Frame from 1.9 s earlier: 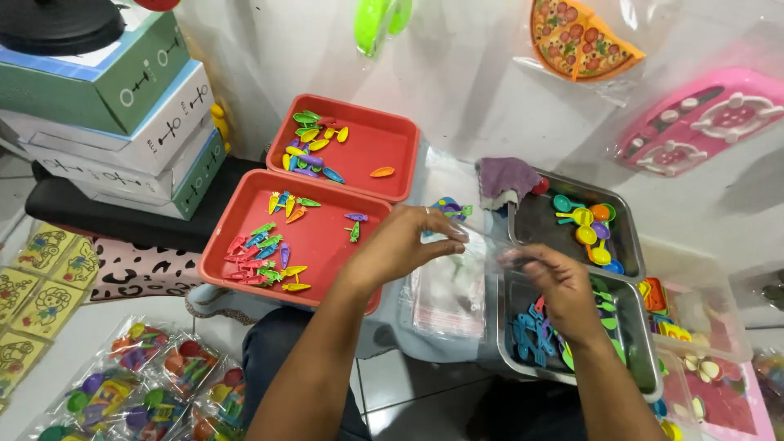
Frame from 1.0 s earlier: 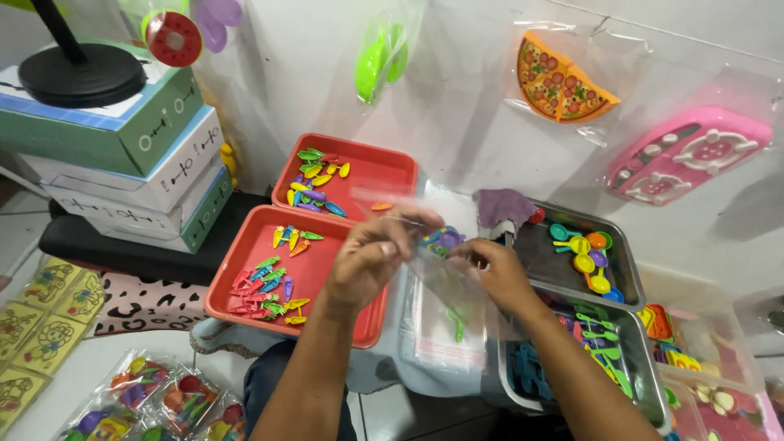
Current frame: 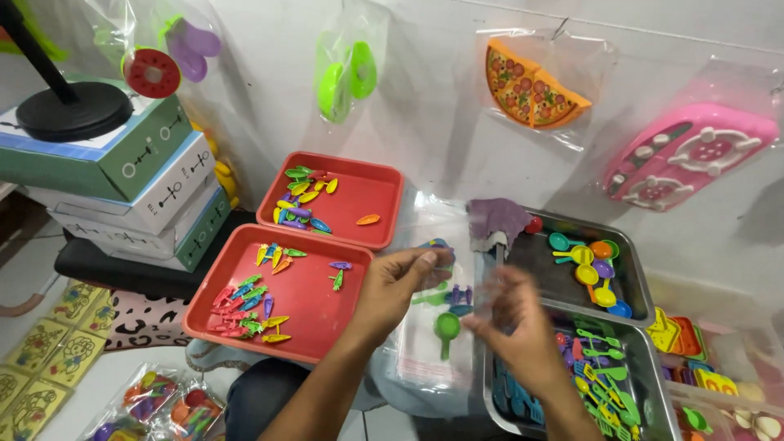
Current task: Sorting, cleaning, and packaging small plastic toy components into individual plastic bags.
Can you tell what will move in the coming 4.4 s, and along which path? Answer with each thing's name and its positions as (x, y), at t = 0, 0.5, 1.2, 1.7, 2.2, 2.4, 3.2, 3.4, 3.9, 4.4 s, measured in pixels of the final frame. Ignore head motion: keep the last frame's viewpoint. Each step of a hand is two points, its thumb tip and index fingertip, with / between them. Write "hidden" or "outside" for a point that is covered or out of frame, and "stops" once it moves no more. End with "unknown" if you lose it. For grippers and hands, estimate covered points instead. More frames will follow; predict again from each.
clear plastic bag: (453, 288) (476, 305) (397, 258) (403, 270) (424, 319) (426, 314) (474, 354) (437, 335) (415, 302) (411, 327)
blue toy stove with yellow burners: (432, 252) (432, 252) (432, 252) (448, 226) (447, 287) (450, 281) (591, 263) (565, 259) (471, 401) (481, 386)
left hand: (431, 259)/(446, 255) (464, 302)/(471, 300) (381, 232)/(396, 235) (386, 234)/(397, 233) (441, 289)/(447, 272) (443, 287)/(445, 264) (459, 317)/(474, 323) (434, 277)/(444, 275) (398, 252)/(414, 241) (420, 276)/(431, 271)
right hand: (467, 326)/(496, 269) (485, 320)/(508, 284) (461, 273)/(426, 235) (485, 245)/(457, 208) (488, 317)/(482, 246) (481, 304)/(507, 244) (627, 261)/(597, 250) (598, 265)/(579, 252) (486, 396)/(472, 389) (495, 391)/(479, 375)

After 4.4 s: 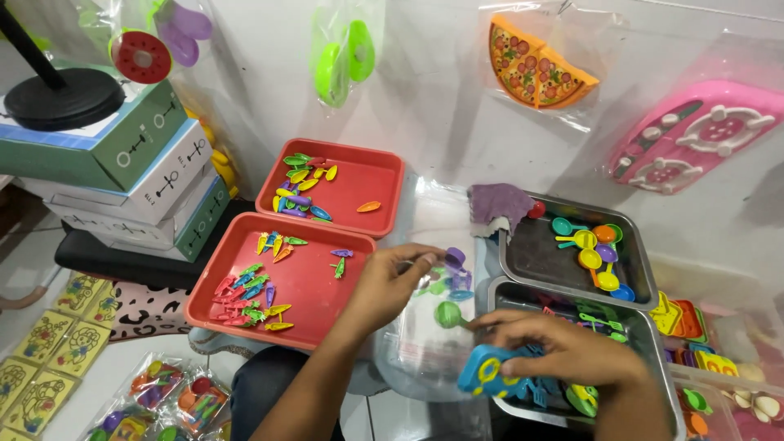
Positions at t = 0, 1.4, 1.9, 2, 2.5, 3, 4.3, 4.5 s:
clear plastic bag: (423, 312) (470, 323) (471, 323) (470, 322) (467, 322) (469, 324) (473, 320) (475, 320)
blue toy stove with yellow burners: (495, 371) (512, 274) (512, 277) (511, 279) (513, 281) (520, 279) (502, 297) (504, 299)
left hand: (432, 261)/(443, 256) (490, 315)/(487, 310) (491, 310)/(491, 302) (492, 316)/(492, 313) (487, 301)/(490, 293) (490, 303)/(496, 293) (488, 306)/(490, 304) (491, 305)/(491, 308)
right hand: (508, 376)/(492, 360) (525, 287)/(534, 259) (529, 285)/(533, 269) (525, 290)/(530, 273) (527, 289)/(535, 274) (533, 284)/(537, 254) (499, 313)/(498, 279) (498, 309)/(495, 284)

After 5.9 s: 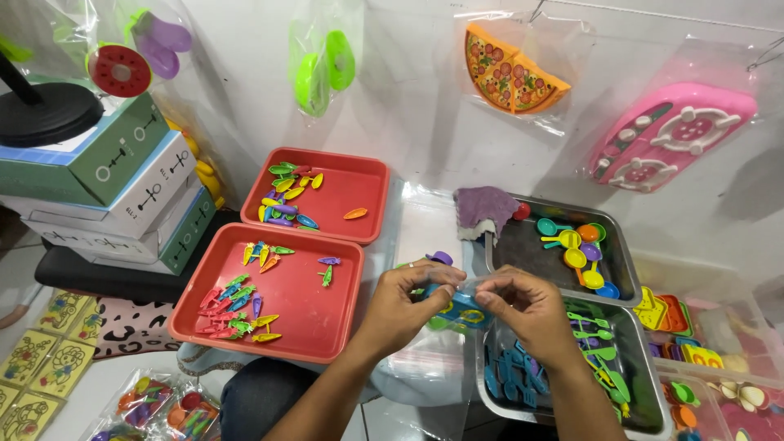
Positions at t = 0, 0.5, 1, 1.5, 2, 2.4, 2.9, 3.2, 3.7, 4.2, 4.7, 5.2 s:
clear plastic bag: (453, 328) (435, 344) (496, 268) (501, 249) (510, 252) (504, 286) (483, 249) (468, 245) (485, 257) (488, 254) (469, 263) (462, 243)
blue toy stove with yellow burners: (456, 307) (452, 311) (466, 304) (469, 308) (470, 307) (468, 306) (471, 312) (470, 304) (477, 309) (473, 302) (474, 300) (468, 299)
left hand: (449, 294)/(455, 293) (449, 281)/(460, 281) (460, 321)/(459, 315) (464, 330)/(463, 314) (468, 320)/(473, 304) (469, 312)/(479, 299) (466, 309)/(476, 300) (470, 308)/(473, 296) (473, 330)/(475, 317) (468, 307)/(472, 305) (466, 302)/(473, 289) (462, 294)/(468, 290)
right hand: (481, 301)/(478, 295) (477, 318)/(472, 294) (508, 295)/(511, 257) (505, 294)/(500, 284) (500, 306)/(499, 299) (501, 314)/(502, 299) (507, 304)/(506, 275) (496, 315)/(500, 296) (509, 296)/(511, 294) (504, 297)/(506, 288) (501, 310)/(504, 301) (491, 307)/(488, 297)

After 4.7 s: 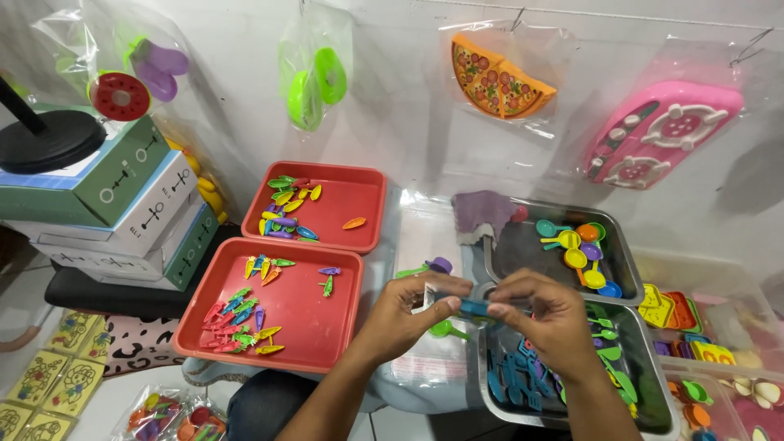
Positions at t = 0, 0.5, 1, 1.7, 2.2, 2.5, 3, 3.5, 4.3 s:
clear plastic bag: (459, 269) (452, 250) (455, 266) (454, 264) (448, 282) (444, 290) (430, 292) (414, 306) (404, 318)
blue toy stove with yellow burners: (466, 306) (460, 305) (455, 326) (463, 306) (455, 311) (445, 311) (434, 334) (432, 383) (403, 376)
left hand: (457, 308)/(463, 295) (452, 300)/(458, 296) (453, 298)/(458, 293) (434, 282)/(449, 280) (426, 282)/(438, 280) (418, 275)/(430, 272) (423, 287)/(425, 252) (406, 270)/(422, 253) (415, 269)/(426, 261)
right hand: (493, 315)/(495, 305) (485, 312)/(480, 302) (477, 312)/(473, 287) (488, 303)/(484, 285) (467, 318)/(461, 291) (462, 314)/(457, 291) (445, 346)/(436, 312) (447, 363)/(431, 360) (449, 336)/(448, 322)

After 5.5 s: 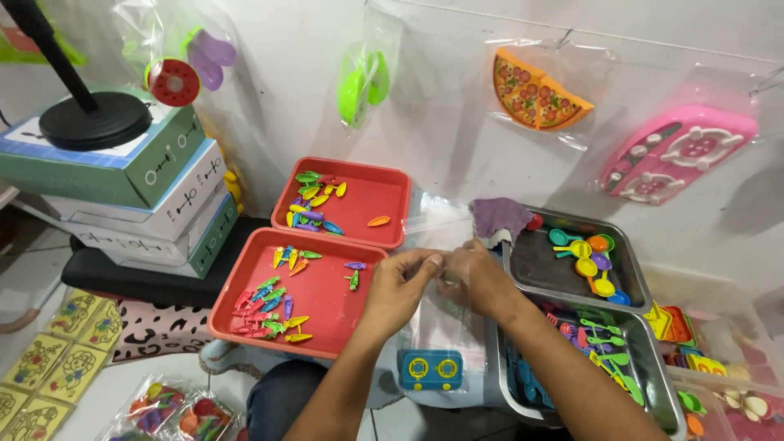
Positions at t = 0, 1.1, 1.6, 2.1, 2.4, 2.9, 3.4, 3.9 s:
clear plastic bag: (439, 312) (454, 337) (457, 331) (453, 336) stops
blue toy stove with yellow burners: (431, 370) (449, 378) (446, 379) stops
green toy utensil set: hidden (487, 287) (497, 296) (541, 266) (539, 257) (520, 274) (509, 286) (492, 297)
left hand: (438, 262)/(447, 258) (484, 312)/(479, 279) (480, 305)/(486, 295) (477, 299)/(484, 295) (488, 313)/(493, 304) (484, 315)/(489, 303) (490, 321)/(489, 318) (484, 311)/(489, 313)
right hand: (440, 281)/(446, 280) (484, 290)/(487, 275) (504, 294)/(499, 276) (563, 271)/(570, 258) (555, 269)/(571, 257) (532, 280)/(542, 270) (526, 287)/(536, 267) (501, 297)/(504, 281)

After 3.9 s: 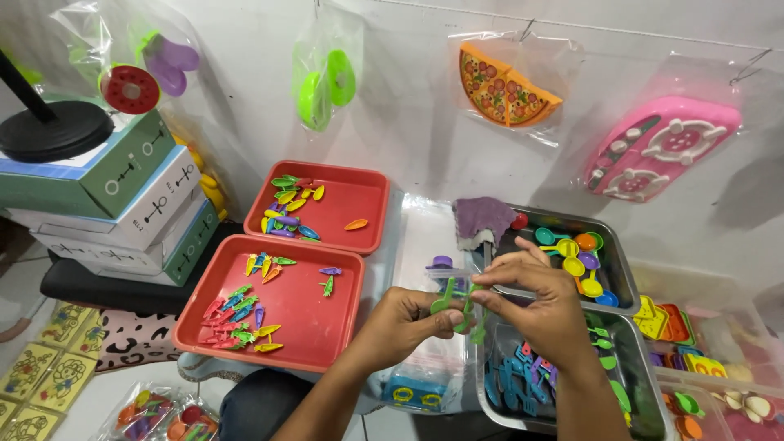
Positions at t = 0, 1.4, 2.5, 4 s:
clear plastic bag: (429, 347) (443, 335) (464, 287) (475, 279)
blue toy stove with yellow burners: (415, 394) (431, 379) (441, 353) (443, 352)
left hand: (456, 318)/(463, 320) (456, 341)/(461, 324) (458, 333)/(459, 332) (451, 345)/(458, 321)
right hand: (474, 304)/(476, 287) (489, 292)/(488, 278) (485, 286)/(479, 260) (491, 269)/(485, 259)

